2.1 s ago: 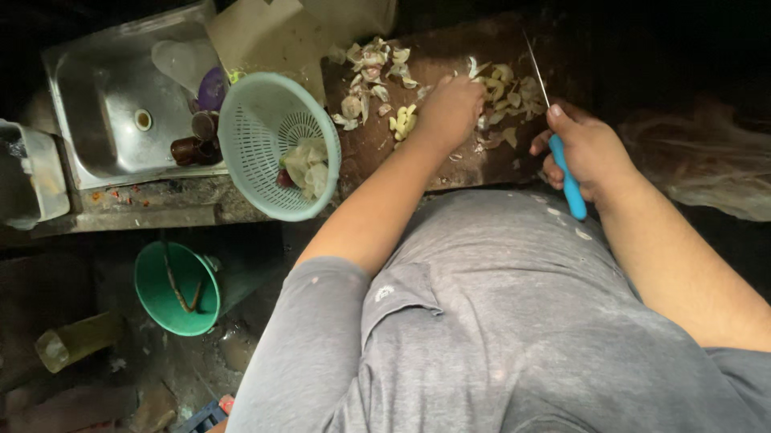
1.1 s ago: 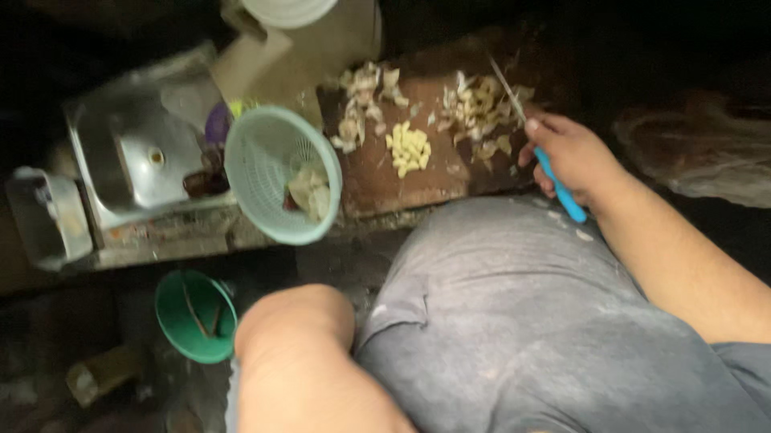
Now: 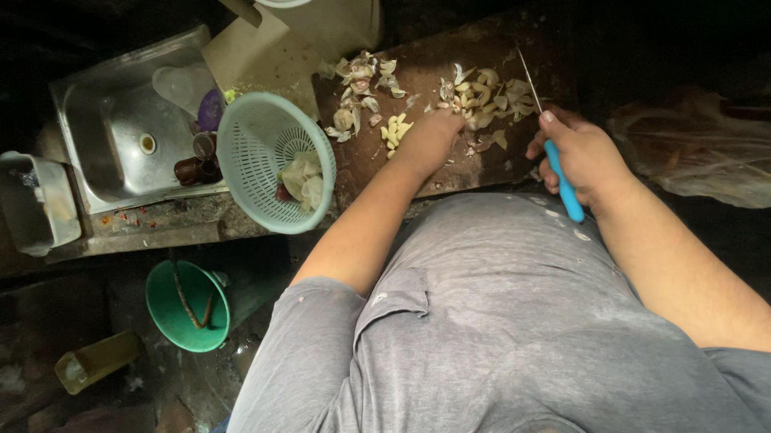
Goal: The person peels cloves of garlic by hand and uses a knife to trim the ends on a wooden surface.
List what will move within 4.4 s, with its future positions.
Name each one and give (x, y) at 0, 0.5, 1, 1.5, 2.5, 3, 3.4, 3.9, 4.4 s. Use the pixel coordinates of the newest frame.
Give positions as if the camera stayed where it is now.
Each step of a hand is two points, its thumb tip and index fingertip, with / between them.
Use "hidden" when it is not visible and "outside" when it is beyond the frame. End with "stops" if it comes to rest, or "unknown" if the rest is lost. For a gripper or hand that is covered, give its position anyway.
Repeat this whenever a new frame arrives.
blue-handled knife: (547, 135) (545, 134) (546, 127) (555, 125) (584, 122) stops
left hand: (454, 134)/(461, 126) (482, 101)/(480, 90) (474, 91)/(474, 76) (470, 93)/(478, 84) (441, 65)/(449, 55) (361, 78)/(366, 59) (449, 131)/(435, 127) (510, 138)/(511, 138) (516, 128)/(527, 125)
right hand: (545, 115)/(532, 125) (543, 114)/(531, 125) (544, 112)/(533, 104) (555, 109)/(542, 105) (586, 104)/(571, 108) (582, 96)/(565, 91) (584, 99)/(572, 89) stops

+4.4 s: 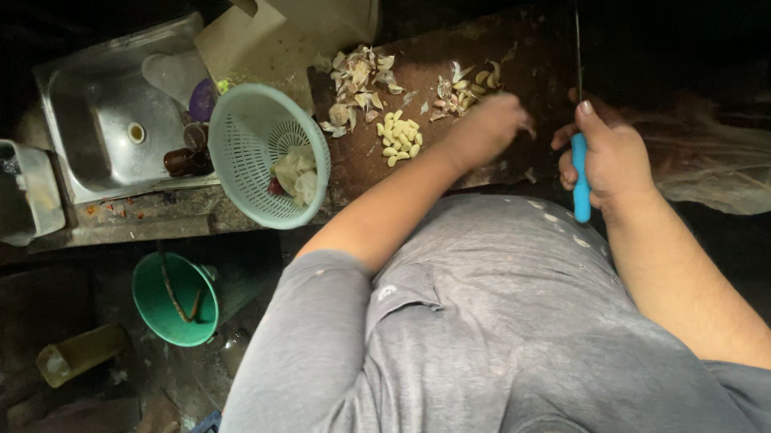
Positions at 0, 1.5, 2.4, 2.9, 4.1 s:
blue-handled knife: (579, 120) (562, 128) (562, 120) (569, 121) (565, 129)
left hand: (512, 129)/(524, 126) (467, 124)/(473, 118) (476, 140)/(484, 133) (458, 142)/(460, 135) (417, 82)/(421, 77)
right hand: (584, 104)/(567, 96) (564, 109)/(549, 106) (564, 106)/(550, 102) (570, 105)/(555, 109) (566, 109)/(553, 102)

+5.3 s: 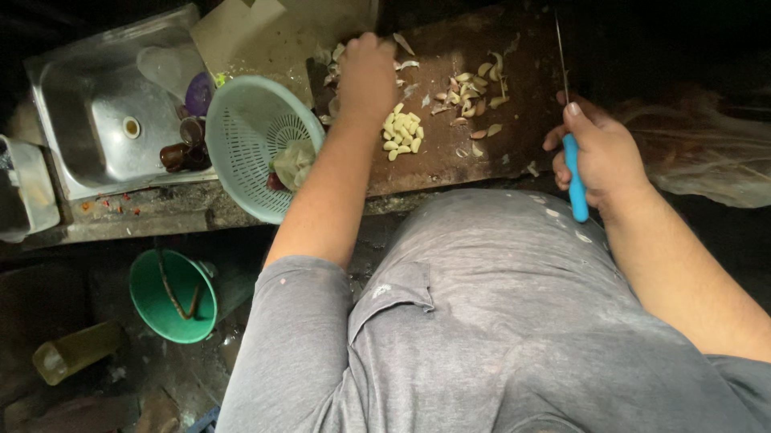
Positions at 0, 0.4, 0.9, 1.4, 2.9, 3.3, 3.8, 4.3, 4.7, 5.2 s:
blue-handled knife: (567, 121) (562, 117) (568, 115) (564, 113) (569, 127) (557, 110) (533, 122) (532, 68) (557, 124) (588, 132)
left hand: (391, 69)/(392, 60) (451, 92)/(462, 82) (477, 82)/(479, 78) (451, 73)/(463, 67) (487, 63)/(489, 61) (427, 52)/(438, 41) (425, 66)/(438, 70) (456, 85)/(465, 77) (386, 89)/(380, 51) (458, 89)/(471, 57)
right hand: (571, 106)/(556, 101) (563, 98)/(549, 93) (569, 96)/(552, 94) (567, 94)/(552, 89) (570, 110)/(558, 105) (559, 94)/(549, 89) (524, 111)/(516, 100) (501, 91)/(520, 39) (535, 123)/(542, 96) (573, 139)/(578, 109)

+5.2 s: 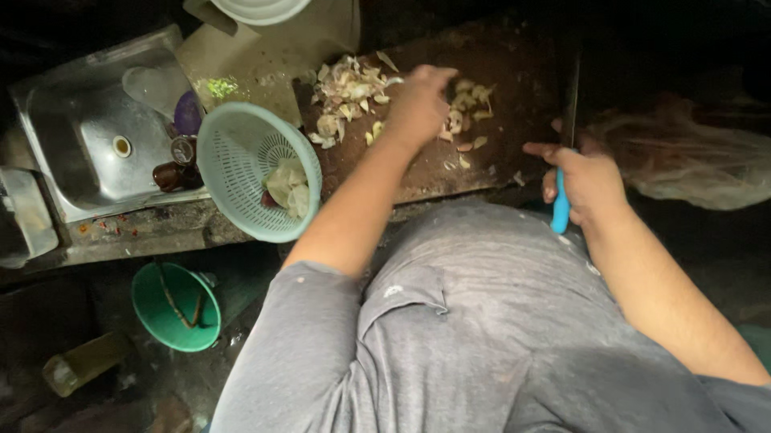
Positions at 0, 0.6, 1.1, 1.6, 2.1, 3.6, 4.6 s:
blue-handled knife: (566, 144) (557, 142) (545, 136) (542, 143) (547, 142) (469, 107) (451, 133)
left hand: (439, 104)/(450, 71) (460, 146)/(464, 125) (465, 134)/(467, 121) (475, 120)/(476, 117) (471, 93)/(472, 87) (371, 99)/(372, 83) (416, 130)/(417, 108)
right hand: (552, 153)/(556, 121) (540, 151)/(544, 118) (530, 152)/(536, 116) (520, 150)/(526, 119) (525, 147)/(528, 121) (442, 123)/(446, 86) (455, 141)/(447, 116)

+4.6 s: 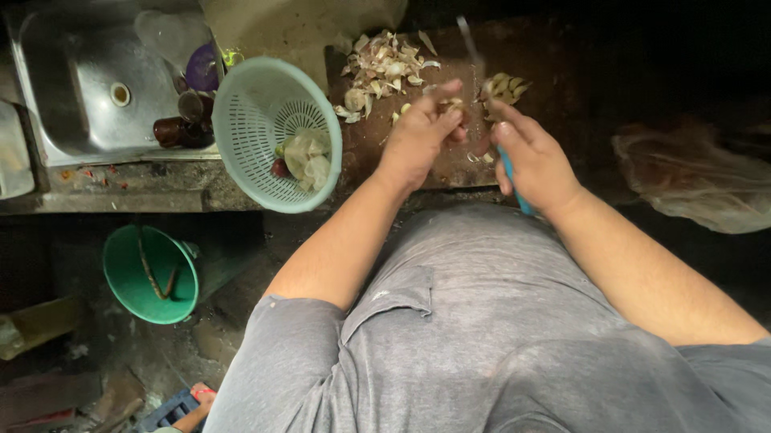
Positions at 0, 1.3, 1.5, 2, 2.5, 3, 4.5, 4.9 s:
blue-handled knife: (494, 120) (486, 130) (490, 133) (492, 136) (506, 132) (507, 125) (482, 122) (501, 117)
garlic clove: (453, 105) (474, 124) (478, 124) (482, 120) (484, 125) (480, 109) stops
left hand: (455, 114)/(458, 93) (463, 116)/(466, 117) (465, 121)/(471, 121) (472, 121)/(471, 119) (473, 124)/(472, 120) (488, 116)/(481, 97) (467, 105)/(475, 96) (462, 106)/(474, 88)
right hand: (500, 127)/(490, 104) (490, 154)/(482, 109) (497, 157)/(485, 114) (503, 146)/(482, 114) (523, 135)/(488, 149) (520, 130)/(493, 113) (491, 144)/(480, 101) (515, 120)/(488, 96)

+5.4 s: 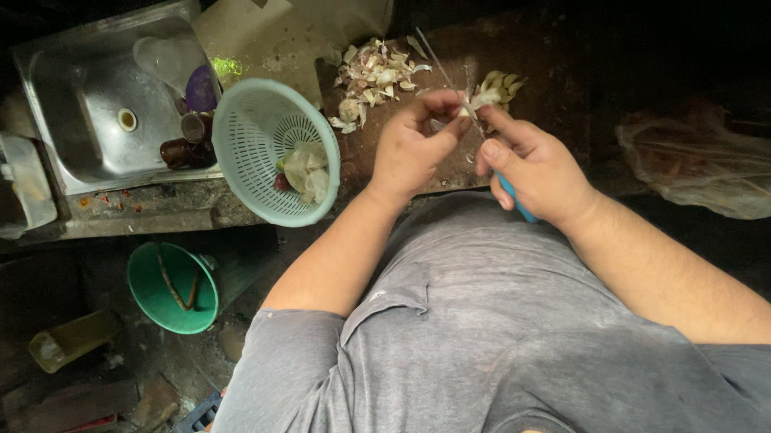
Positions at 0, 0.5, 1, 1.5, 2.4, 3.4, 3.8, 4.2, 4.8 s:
blue-handled knife: (479, 130) (487, 131) (502, 125) (508, 114) (504, 125) (583, 126) (590, 122) (610, 135) (638, 172)
garlic clove: (465, 113) (465, 112) (460, 112) (406, 94) hidden hidden hidden hidden hidden
pile of papery garlic skins: (373, 76) (373, 76) (373, 76) (373, 76) (373, 76) (373, 76) (373, 71) (367, 73) (369, 91)
left hand: (467, 125)/(462, 99) (455, 131)/(440, 106) (451, 116)/(453, 95) (421, 101)/(420, 76) (420, 121)/(415, 89) (347, 61)/(352, 46) (423, 77)/(441, 51) (394, 83)/(400, 67) (471, 92)/(474, 81)
right hand: (489, 149)/(475, 111) (503, 139)/(479, 111) (521, 115)/(479, 125) (516, 112)/(496, 89) (514, 115)/(484, 107) (599, 103)/(560, 109) (608, 104)/(567, 109) (625, 117)/(591, 118) (647, 155)/(622, 153)

